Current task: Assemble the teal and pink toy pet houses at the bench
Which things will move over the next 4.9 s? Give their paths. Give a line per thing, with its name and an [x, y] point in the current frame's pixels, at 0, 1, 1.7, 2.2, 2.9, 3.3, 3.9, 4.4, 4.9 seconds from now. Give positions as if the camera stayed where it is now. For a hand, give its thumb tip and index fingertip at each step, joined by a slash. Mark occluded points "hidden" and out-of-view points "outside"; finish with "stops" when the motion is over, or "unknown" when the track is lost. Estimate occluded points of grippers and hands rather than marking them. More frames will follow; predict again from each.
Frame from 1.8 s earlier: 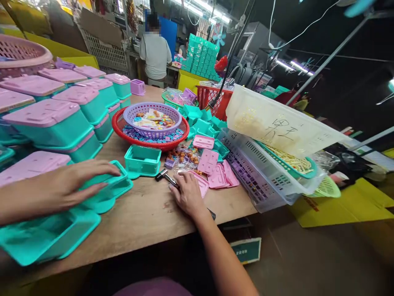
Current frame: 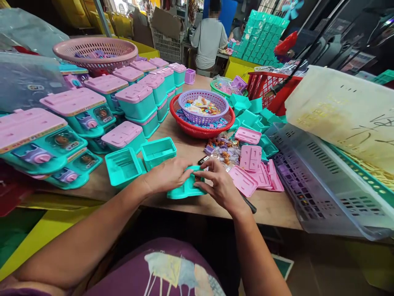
teal toy house body: [187, 184] [189, 185] [199, 182] [201, 181] [200, 181] [202, 182] [202, 183] [203, 184] [203, 180]
clear plastic window pane: hidden hidden hidden [231, 155] [219, 179] [222, 184] [220, 177] [215, 180] [213, 180]
left hand: [193, 171]/[194, 171] [199, 181]/[194, 172] [206, 178]/[201, 168] [206, 179]/[201, 169] [207, 177]/[198, 172] [207, 180]/[199, 175] [208, 181]/[202, 174] [208, 185]/[204, 178] [208, 185]/[204, 177]
right hand: [196, 182]/[193, 175] [215, 161]/[217, 159] [215, 158]/[217, 154] [231, 155]/[232, 151] [217, 186]/[217, 180] [227, 181]/[225, 184] [223, 177]/[223, 169] [221, 181]/[218, 174] [222, 183]/[221, 173]

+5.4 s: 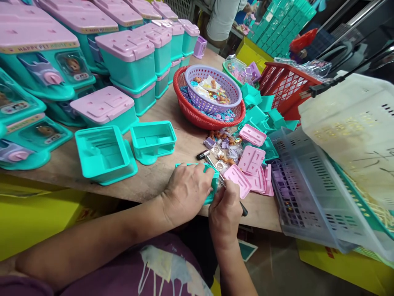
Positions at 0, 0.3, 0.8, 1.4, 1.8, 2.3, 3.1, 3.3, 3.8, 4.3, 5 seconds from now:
teal toy house body: [206, 183] [207, 185] [203, 186] [196, 187] [201, 174] [200, 153] stops
teal toy house body: [153, 141] [153, 141] [153, 141] [153, 141] [153, 141] [152, 138] [174, 198] [177, 198] [177, 200] [181, 195] [184, 195]
small brown puppy figure: hidden [209, 189] hidden hidden hidden [205, 166] stops
small brown puppy figure: hidden hidden hidden hidden hidden hidden [222, 172] [202, 200] [197, 191] [194, 184] [195, 189]
clear plastic window pane: [219, 184] [220, 194] [208, 200] [207, 185] [206, 177] [205, 167] stops
left hand: [208, 187]/[206, 181] [206, 190]/[207, 182] [201, 209]/[204, 190] [193, 206]/[195, 198] [197, 187]/[197, 190] [178, 156]/[178, 143] [180, 186]/[175, 183] [182, 186]/[179, 184] [195, 188]/[189, 186] [192, 183]/[188, 179] [200, 189]/[190, 182]
right hand: [221, 190]/[222, 178] [220, 201]/[222, 177] [200, 208]/[210, 185] [202, 209]/[203, 201] [204, 196]/[202, 191] [226, 159]/[223, 157] [214, 180]/[220, 170] [202, 207]/[209, 192] [193, 199]/[195, 195] [229, 171]/[226, 166] [231, 160]/[233, 161]

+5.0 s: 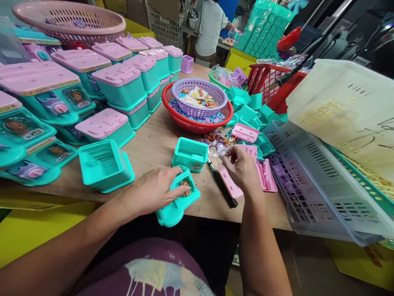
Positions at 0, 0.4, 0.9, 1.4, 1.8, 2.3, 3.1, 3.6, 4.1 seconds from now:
teal toy house body: [178, 197] [175, 195] [171, 189] [174, 191] stops
small brown puppy figure: [185, 188] [182, 186] [178, 183] [179, 185] hidden hidden hidden [178, 186] [180, 193]
clear plastic window pane: [222, 153] [202, 193] [197, 210] [196, 181] [195, 182] [195, 183] [197, 184] [191, 185] [183, 193]
left hand: [189, 187]/[182, 182] [183, 184]/[176, 183] [181, 181]/[176, 179] [180, 183]/[177, 180] [180, 181]/[176, 179] [181, 182]/[177, 180] [181, 183]/[178, 182] [182, 188]/[177, 184] [181, 211]/[178, 191]
right hand: [221, 157]/[223, 159] [210, 193]/[208, 186] [196, 222]/[198, 207] [197, 182]/[196, 177] [198, 181]/[195, 174] [198, 182]/[196, 177] [199, 187]/[199, 180] [190, 194]/[192, 176] [185, 200]/[189, 171]

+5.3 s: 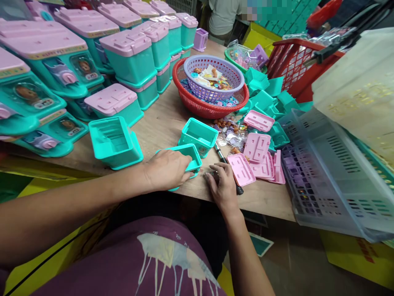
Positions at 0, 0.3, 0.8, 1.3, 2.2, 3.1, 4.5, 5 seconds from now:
teal toy house body: [183, 163] [178, 168] [177, 174] [178, 174] [177, 173] [179, 172] [189, 160] [185, 169]
clear plastic window pane: [212, 175] [214, 177] [215, 179] [217, 182] [203, 171] [201, 173] hidden [185, 221]
left hand: [194, 173]/[183, 169] [193, 170]/[182, 169] [192, 171]/[183, 172] [194, 172]/[181, 172] [192, 170]/[183, 172] [193, 171]/[182, 174] [188, 176]/[186, 171] [187, 181]/[182, 174]
right hand: [207, 175]/[209, 166] [192, 194]/[203, 176] [233, 198]/[232, 195] [220, 181]/[225, 178] [206, 173]/[205, 166] [204, 174]/[202, 168] [201, 222]/[200, 217] [192, 217]/[193, 213]

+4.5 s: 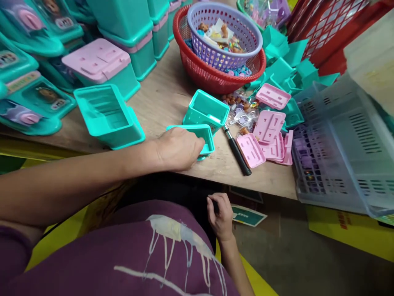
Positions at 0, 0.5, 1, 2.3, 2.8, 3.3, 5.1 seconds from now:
teal toy house body: [197, 141] [181, 175] [136, 172] [146, 175] [141, 172] [139, 181] [164, 133]
clear plastic window pane: hidden [193, 201] [219, 178] [210, 151] [208, 151] [206, 152] hidden
left hand: [197, 158]/[193, 152] [197, 162]/[190, 155] [183, 162]/[183, 157] [191, 155]/[191, 157] [193, 154]/[192, 156] [193, 164]/[189, 159] [179, 145]/[178, 138]
right hand: [208, 202]/[207, 197] [200, 197]/[199, 194] [225, 173]/[220, 171] [212, 148]/[208, 151] [210, 149]/[206, 153] [204, 155]/[206, 143] [187, 145]/[188, 121]

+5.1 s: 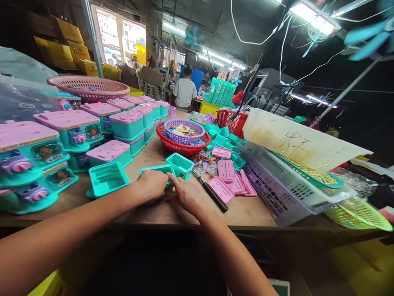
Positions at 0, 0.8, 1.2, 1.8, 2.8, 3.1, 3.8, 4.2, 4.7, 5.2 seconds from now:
teal toy house body: [180, 166] [180, 163] [184, 169] [192, 172] [187, 179] [187, 181] [187, 181] [190, 183] stops
teal toy house body: [158, 176] [154, 169] stops
small brown puppy figure: hidden hidden hidden hidden [189, 177] [189, 178] [188, 181] [188, 182] [183, 189] [180, 187]
clear plastic window pane: hidden hidden hidden hidden [201, 170] [203, 175] [198, 180] [189, 183] [183, 189] [180, 188]
left hand: [165, 194]/[163, 189] [172, 164]/[179, 160] [182, 179]/[184, 171] [191, 181]/[192, 179] [201, 166]/[193, 174] [196, 181]/[193, 180] [199, 186]/[196, 182] [190, 189]/[194, 182] [187, 199]/[189, 190] [186, 197]/[185, 192]
right hand: [171, 193]/[170, 174] [207, 169]/[205, 170] [188, 183]/[194, 169] [189, 184]/[198, 165] [205, 176]/[201, 166] [202, 177]/[203, 170] [198, 188]/[201, 173] [191, 190]/[195, 172] [190, 195]/[192, 174] [188, 194]/[189, 175]

